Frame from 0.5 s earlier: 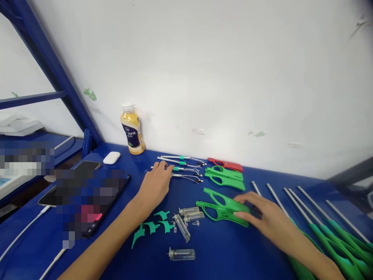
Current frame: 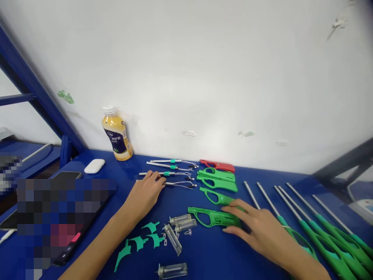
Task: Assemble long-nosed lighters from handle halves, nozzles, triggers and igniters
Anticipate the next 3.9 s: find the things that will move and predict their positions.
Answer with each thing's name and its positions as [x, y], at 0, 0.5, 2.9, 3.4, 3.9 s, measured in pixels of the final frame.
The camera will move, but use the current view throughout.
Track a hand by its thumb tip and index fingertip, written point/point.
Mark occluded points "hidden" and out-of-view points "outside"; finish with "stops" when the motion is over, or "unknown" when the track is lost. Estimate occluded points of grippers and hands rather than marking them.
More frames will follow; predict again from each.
left hand: [165, 189]/[164, 180] [166, 188]/[166, 179] [168, 181]/[169, 179] stops

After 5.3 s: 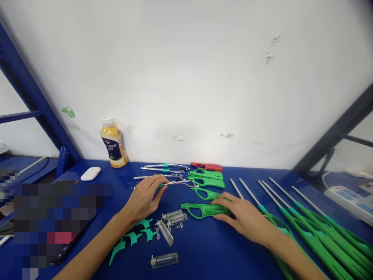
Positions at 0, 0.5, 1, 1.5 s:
green handle half (inner side showing): [205, 210] [206, 211] [206, 210] [206, 236]
metal nozzle with teal collar and wires: [166, 184] [169, 187] [172, 190] [166, 180]
left hand: [169, 193]/[169, 181] [173, 197]/[173, 185] [179, 201]/[178, 189] [173, 191]/[171, 178]
right hand: [215, 218]/[211, 204] [215, 217]/[212, 205] [215, 216]/[213, 204] [217, 247]/[214, 234]

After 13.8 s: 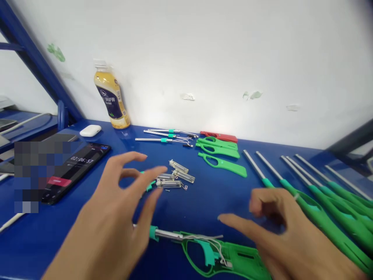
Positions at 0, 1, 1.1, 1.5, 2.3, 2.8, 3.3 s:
clear plastic gas tank: [169, 184] [178, 177] [183, 175] [193, 166] [190, 180] [197, 187] [194, 186]
small metal valve lever: hidden hidden hidden [157, 185] [161, 177] [169, 179] [171, 182]
left hand: [150, 189]/[161, 175] [141, 179]/[148, 180] [146, 180]/[154, 181] [150, 182]/[152, 186] [160, 177]/[159, 185] [171, 170]/[166, 174] [174, 172]/[169, 186]
right hand: [243, 217]/[231, 211] [193, 179]/[186, 176] [203, 173]/[192, 172] [215, 170]/[203, 172] [205, 181]/[194, 185] [190, 188]/[191, 190] [189, 188]/[192, 192]

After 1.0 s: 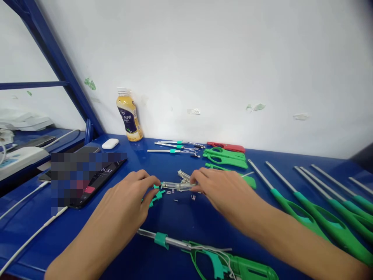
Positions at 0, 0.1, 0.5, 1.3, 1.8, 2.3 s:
clear plastic gas tank: [186, 187] [192, 184] [201, 175] [198, 189] [204, 195] [201, 194]
small metal valve lever: hidden hidden [167, 194] [171, 186] [178, 187] [181, 190]
left hand: [153, 187]/[159, 189] [157, 189]/[164, 190] [161, 191]/[163, 195] [170, 186]/[170, 193] [180, 179]/[176, 183] [183, 181]/[178, 194]
right hand: [201, 189]/[195, 185] [211, 183]/[200, 181] [222, 180]/[210, 182] [212, 191]/[202, 194] [198, 197]/[199, 199] [197, 196]/[200, 200]

